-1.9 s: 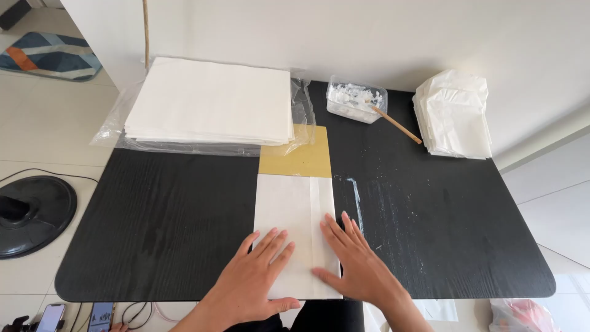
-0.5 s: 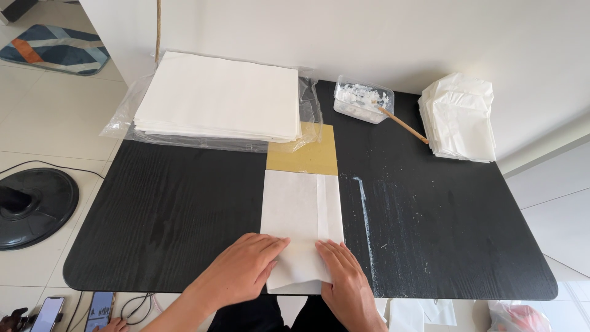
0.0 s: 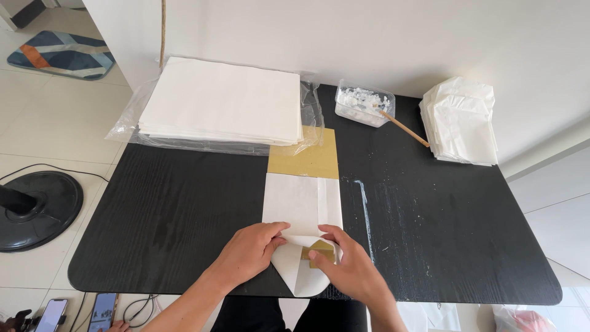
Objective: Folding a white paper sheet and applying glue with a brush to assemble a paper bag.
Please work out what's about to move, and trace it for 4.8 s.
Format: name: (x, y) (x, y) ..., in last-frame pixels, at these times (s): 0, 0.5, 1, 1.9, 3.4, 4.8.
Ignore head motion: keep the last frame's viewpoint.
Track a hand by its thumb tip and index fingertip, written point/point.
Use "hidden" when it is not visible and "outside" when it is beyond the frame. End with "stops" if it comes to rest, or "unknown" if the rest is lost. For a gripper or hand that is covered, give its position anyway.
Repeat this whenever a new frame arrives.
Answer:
left hand: (281, 239)/(288, 226) (282, 233)/(279, 221) (296, 237)/(295, 220) (296, 235)/(288, 234) (297, 236)/(297, 205) (295, 272)/(291, 229)
right hand: (312, 254)/(318, 229) (332, 241)/(330, 222) (334, 250)/(325, 230) (327, 240)/(324, 224) (318, 239)/(308, 217) (313, 266)/(318, 244)

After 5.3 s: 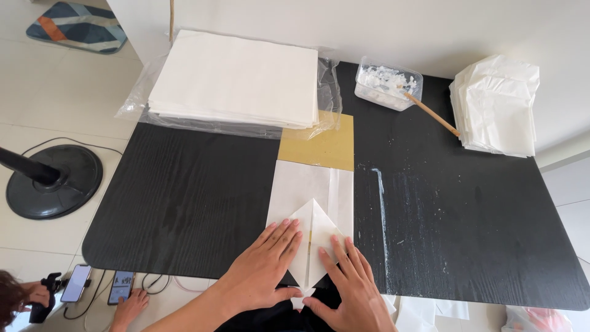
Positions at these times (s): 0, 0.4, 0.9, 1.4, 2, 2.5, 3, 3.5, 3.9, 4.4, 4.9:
white paper sheet folded into a bag: (311, 227) (307, 239) (307, 239) (308, 234) stops
yellow cardboard template: (317, 145) (314, 156) stops
left hand: (304, 294)/(302, 232) (287, 286)/(296, 273) (281, 283)/(292, 275) (296, 270)/(297, 262) (309, 255)/(290, 259) (308, 250)/(291, 227) (288, 236)/(290, 237) (285, 234)/(292, 230) (295, 241)/(296, 244) (280, 262)/(299, 256) (291, 299)/(304, 262)
right hand: (304, 299)/(320, 249) (324, 294)/(315, 280) (323, 288)/(319, 281) (320, 277)/(324, 269) (314, 262)/(327, 247) (308, 251)/(329, 234) (329, 243)/(323, 238) (327, 243)/(324, 238) (324, 251)/(317, 248) (332, 271)/(310, 261) (324, 296)/(305, 266)

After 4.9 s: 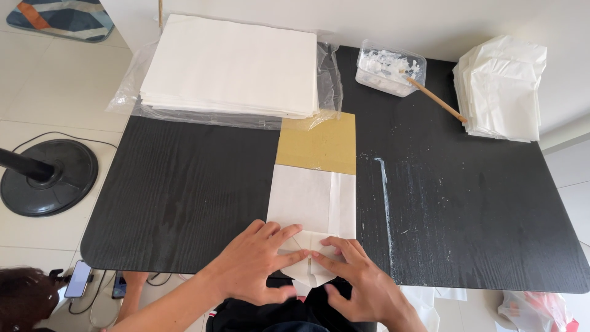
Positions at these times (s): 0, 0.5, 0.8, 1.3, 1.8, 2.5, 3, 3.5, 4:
white paper sheet folded into a bag: (313, 224) (312, 222) (312, 222) (313, 222) (312, 222) (316, 215) (318, 208) (318, 199) (318, 205)
yellow cardboard template: (317, 145) (317, 145) (317, 145) (317, 145) (318, 145) (319, 139) (320, 132) stops
wooden-handled glue brush: (436, 99) (436, 99) (436, 99) (436, 99) (436, 99) (436, 99) (436, 99) (480, 73) (455, 100)
left hand: (296, 291)/(309, 253) (308, 256)/(307, 249) (308, 255)/(309, 244) (310, 247)/(309, 232) (294, 240)/(299, 215) (303, 230)/(304, 211) (308, 222)/(307, 205) (310, 205)/(302, 205) (312, 200)/(304, 204)
right hand: (330, 287)/(310, 257) (320, 258)/(323, 246) (322, 264)/(321, 246) (316, 249)/(324, 248) (331, 252)/(334, 233) (334, 225)/(331, 218) (422, 125)/(438, 127) (490, 68)/(479, 71) (496, 81)/(471, 87)

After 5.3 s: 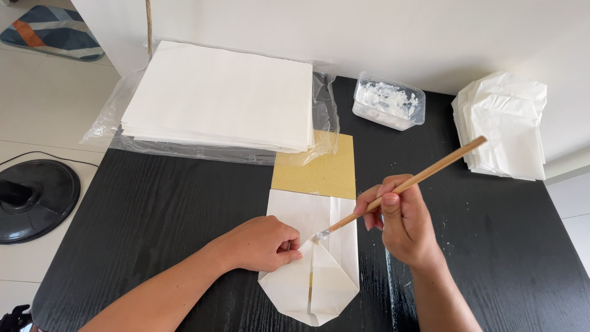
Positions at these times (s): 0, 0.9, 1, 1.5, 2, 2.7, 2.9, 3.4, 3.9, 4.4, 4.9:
wooden-handled glue brush: (399, 189) (409, 188) (393, 193) (401, 189) (389, 191) (402, 192) (387, 193) (399, 195) (375, 208) (397, 208) (379, 225)
left hand: (293, 256)/(288, 259) (297, 256)/(285, 260) (297, 257)/(287, 259) (297, 258)/(285, 260) (297, 256)/(286, 259) (297, 257)/(285, 260) (297, 257)/(287, 259) (295, 260)/(284, 261) (285, 278)/(284, 261) (287, 274)/(284, 259) (285, 283)/(287, 258)
right hand: (391, 194)/(378, 198) (400, 195)/(391, 203) (384, 199)/(378, 206) (390, 194)/(381, 199) (385, 198)/(362, 189) (397, 201)/(374, 196) (378, 204)/(359, 206) (393, 208)/(367, 197) (367, 221)/(343, 212) (379, 221)/(371, 218) (356, 234)/(356, 233)

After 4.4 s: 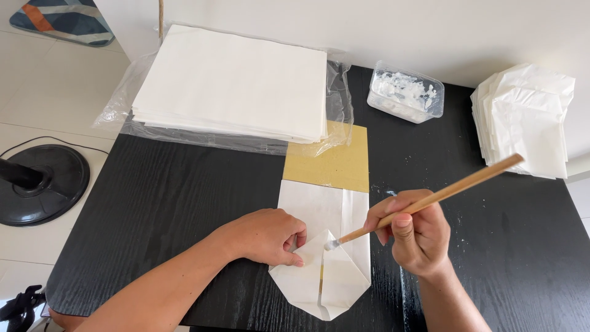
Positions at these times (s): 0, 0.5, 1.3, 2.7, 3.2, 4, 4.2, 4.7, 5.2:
wooden-handled glue brush: (422, 203) (402, 220) (465, 212) (425, 304) (457, 319) (456, 319) (460, 322) (452, 304) (436, 290)
left hand: (299, 266)/(296, 251) (297, 275)/(299, 250) (298, 275)/(303, 244) (306, 276)/(321, 244) (308, 276)/(326, 243) (307, 276)/(325, 242) (307, 277)/(324, 241) (307, 280)/(314, 243) (305, 279)/(297, 249)
right hand: (401, 216)/(391, 212) (376, 229)/(374, 227) (450, 219)/(424, 216) (423, 300)/(411, 294) (459, 316)/(447, 308) (456, 311)/(444, 307) (471, 326)/(454, 314) (439, 300)/(426, 290) (423, 286)/(410, 280)

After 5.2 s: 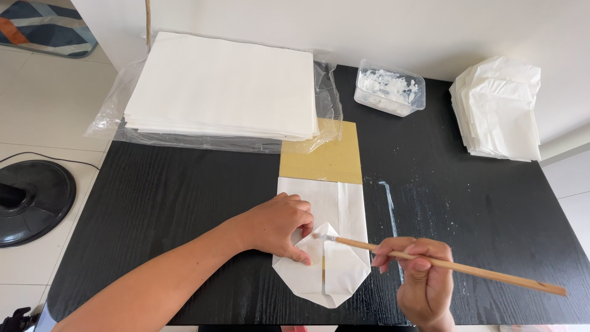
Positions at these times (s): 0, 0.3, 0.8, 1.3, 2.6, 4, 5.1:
wooden-handled glue brush: (433, 262) (439, 273) (449, 270) (428, 268) (463, 213) (432, 199) (433, 170)
right hand: (421, 260)/(409, 256) (428, 272)/(413, 267) (439, 268)/(425, 265) (418, 265)/(406, 263) (462, 216)/(442, 212) (408, 211)/(386, 213) (409, 178)/(402, 182)

